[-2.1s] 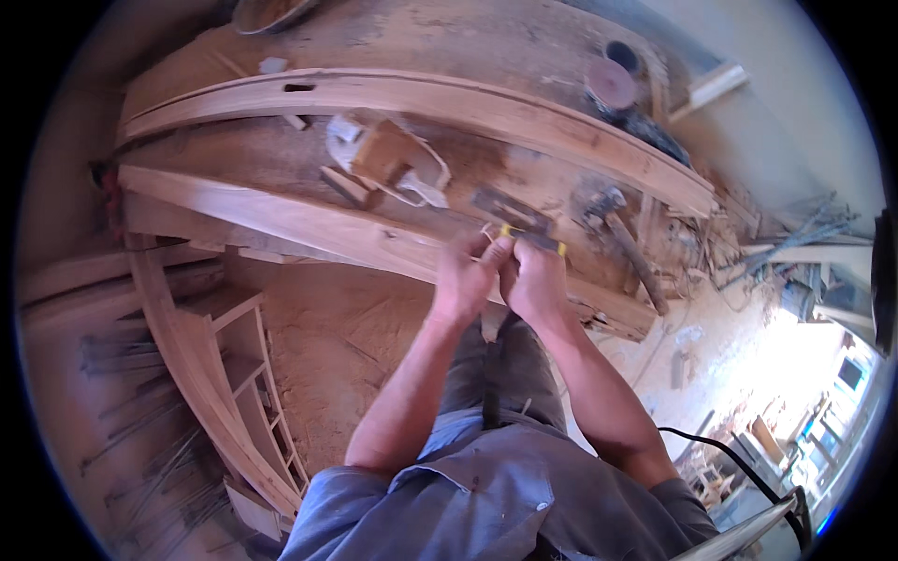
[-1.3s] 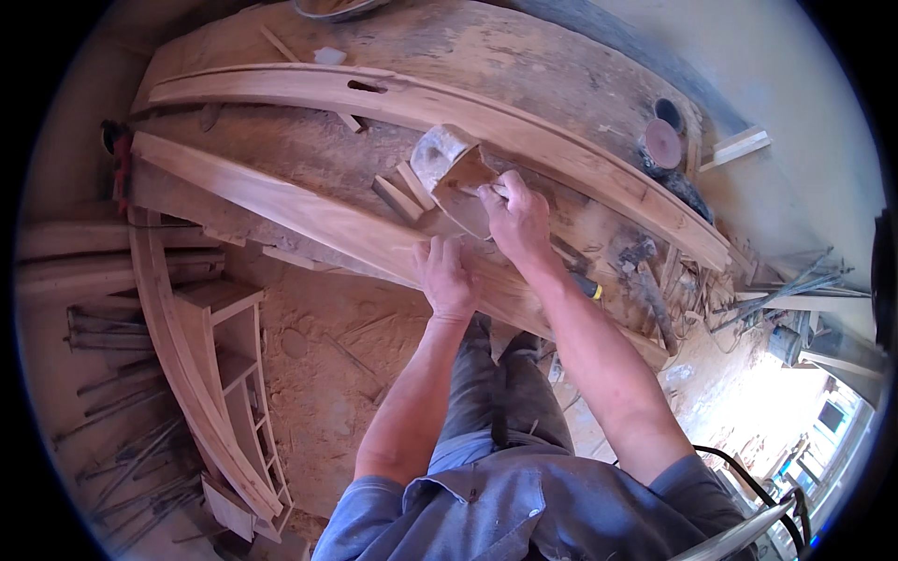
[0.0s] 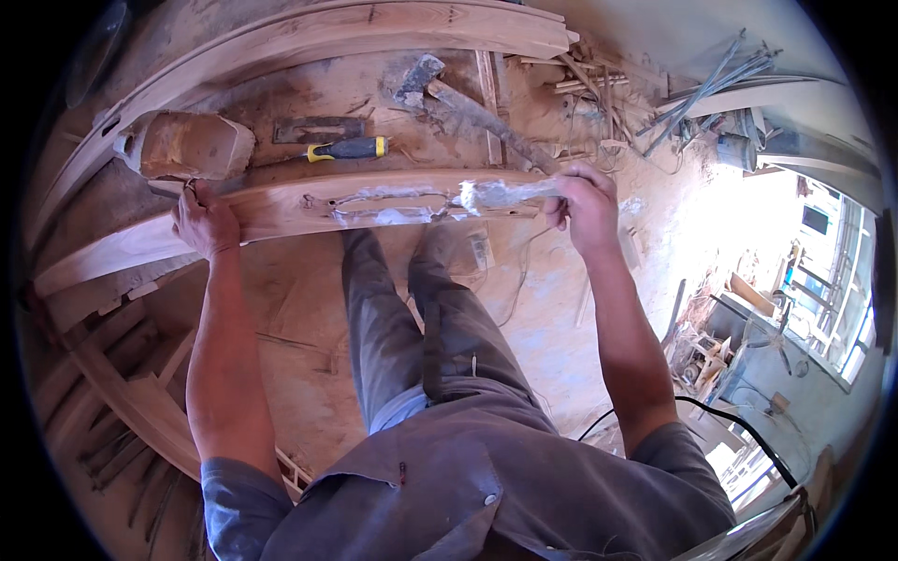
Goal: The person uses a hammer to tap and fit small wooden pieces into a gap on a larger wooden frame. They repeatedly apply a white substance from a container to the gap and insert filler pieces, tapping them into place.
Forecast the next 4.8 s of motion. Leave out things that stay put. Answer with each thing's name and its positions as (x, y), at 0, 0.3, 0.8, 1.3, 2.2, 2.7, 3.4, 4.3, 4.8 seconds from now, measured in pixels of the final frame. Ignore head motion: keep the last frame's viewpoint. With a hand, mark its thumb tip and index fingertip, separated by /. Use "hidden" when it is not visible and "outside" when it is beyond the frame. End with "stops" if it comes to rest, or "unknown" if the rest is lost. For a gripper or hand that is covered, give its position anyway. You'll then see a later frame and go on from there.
glue brush: (508, 194) (483, 193) (299, 100) (191, 176) stops
wooden-handled hatchet hammer: (470, 109) (470, 109) (470, 109) (470, 109) (470, 109) (470, 109) (470, 109) (459, 108) (555, 168)
small wooden filler sliver: (192, 189) (191, 190) hidden hidden (460, 217) (464, 208) (460, 208) hidden hidden
left hand: (203, 182)/(199, 184) (202, 182)/(199, 185) (216, 186)/(219, 193) (229, 182)/(223, 185) (430, 206)/(411, 179) (320, 163)/(310, 151) stops
right hand: (561, 178)/(556, 186) (506, 163)/(513, 173) (355, 60)/(358, 77) (251, 153)/(239, 138) (486, 223)/(485, 221) (486, 201)/(482, 202) (480, 223)/(470, 212) (488, 133)/(483, 111) (555, 203)/(563, 195)

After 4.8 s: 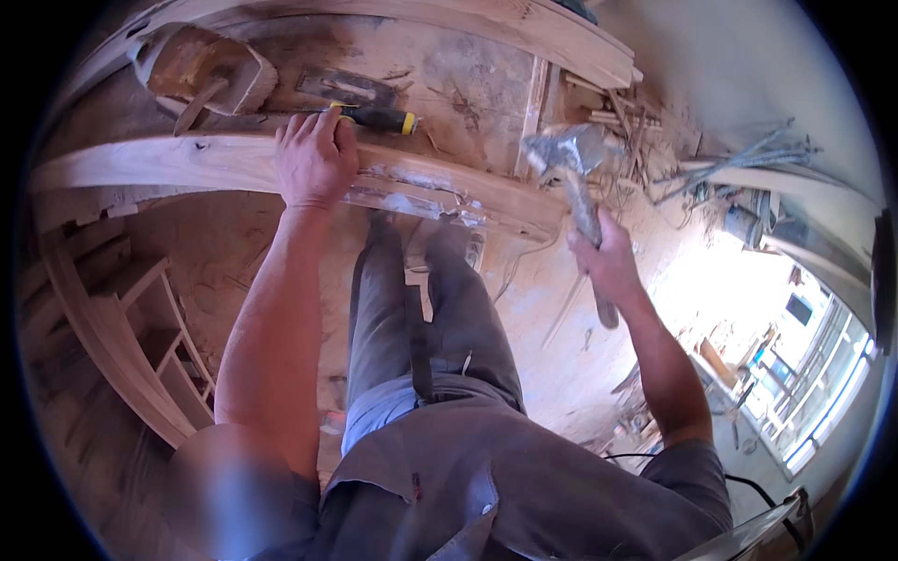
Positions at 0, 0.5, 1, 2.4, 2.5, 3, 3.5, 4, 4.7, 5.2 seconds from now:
wooden-handled hatchet hammer: (581, 201) (540, 221) (540, 213) (519, 195) (527, 197) (521, 195) (528, 207) (542, 196) (502, 117) (452, 234)
right hand: (570, 235)/(579, 229) (558, 245)/(562, 222) (557, 240)/(560, 215) (558, 219)/(554, 190) (565, 217)/(562, 187) (563, 216)/(564, 191) (567, 228)/(563, 199) (568, 228)/(567, 207) (532, 152)/(529, 134) (434, 271)/(451, 261)

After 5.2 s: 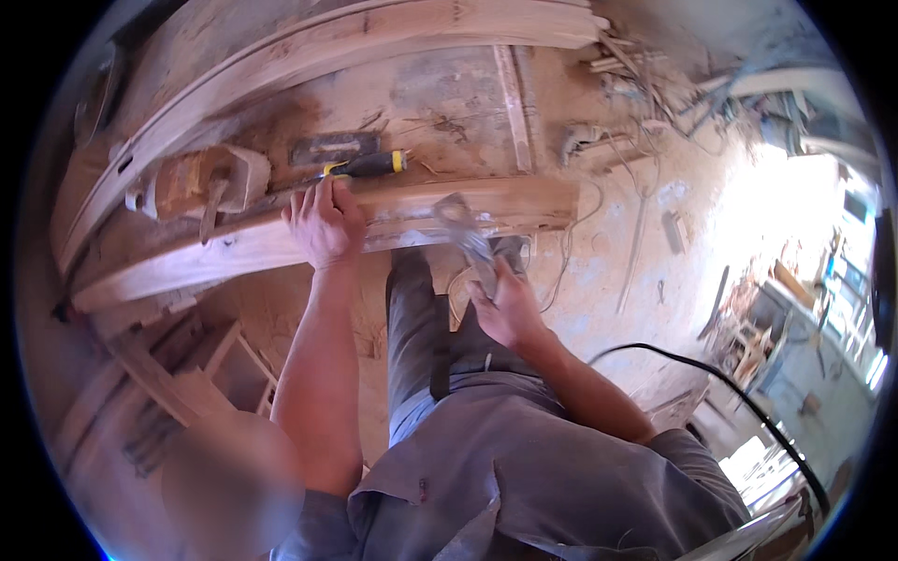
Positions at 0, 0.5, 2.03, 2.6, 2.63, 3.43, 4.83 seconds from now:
yellow and black screwdriver: (359, 167) (359, 167) (355, 170) (320, 142) stops
wooden-handled hatchet hammer: (474, 248) (464, 214) (497, 100) stops
thin wooden filler strip: hidden hidden hidden hidden hidden (414, 121) (462, 230)
left hand: (337, 185)/(333, 181) (340, 176)/(340, 182) (302, 238)/(304, 231) (171, 249)/(170, 241) (171, 245)/(170, 237) (181, 220)/(180, 213) (430, 235)/(449, 227)
right hand: (469, 286)/(482, 271) (476, 256)/(486, 240) (417, 165)/(419, 138) (486, 151)/(484, 146) (477, 151)/(475, 145) (420, 138)/(430, 144) (427, 221)/(421, 219)

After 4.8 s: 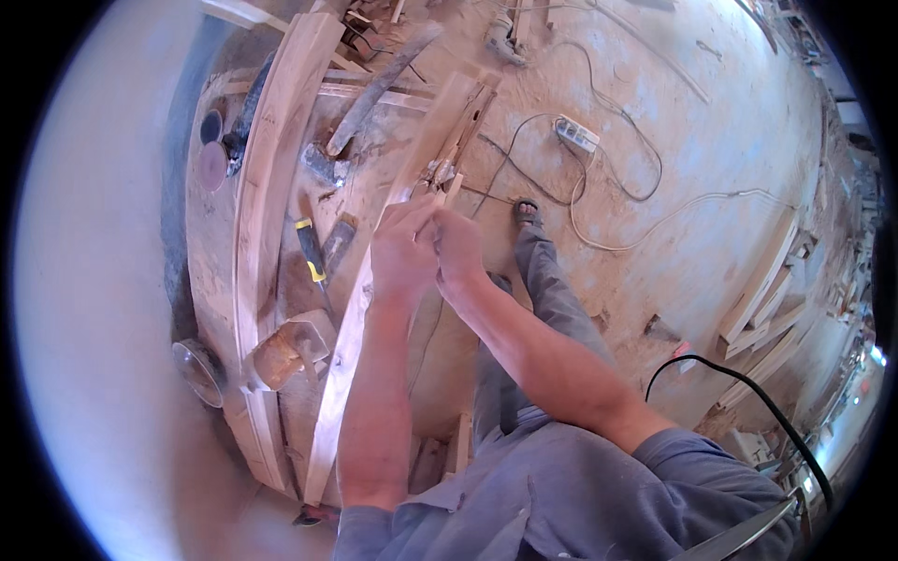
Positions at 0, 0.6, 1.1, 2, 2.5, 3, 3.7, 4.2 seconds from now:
yellow and black screwdriver: (312, 252) (312, 252) (312, 252) (305, 258) (315, 238) (293, 243) (389, 287) (458, 305)
wooden-handled hatchet hammer: (359, 112) (359, 112) (359, 112) (359, 112) (364, 114) (362, 114) (542, 320) (534, 346)
thin wooden filler strip: (450, 194) (426, 213) (427, 284) hidden hidden hidden hidden hidden
left hand: (428, 223)/(433, 204) (420, 226)/(419, 205) (418, 274)/(416, 263) (323, 290)/(317, 283) (314, 256)/(304, 252) (306, 251)/(278, 224) (439, 333)/(459, 321) (473, 368)/(487, 373)
right hand: (428, 217)/(420, 220) (429, 217)/(423, 231) (431, 260)/(426, 280) (387, 147)/(382, 141) (402, 121)/(380, 106) (388, 106)/(377, 102) (515, 320)/(525, 333) (512, 340)/(513, 352)

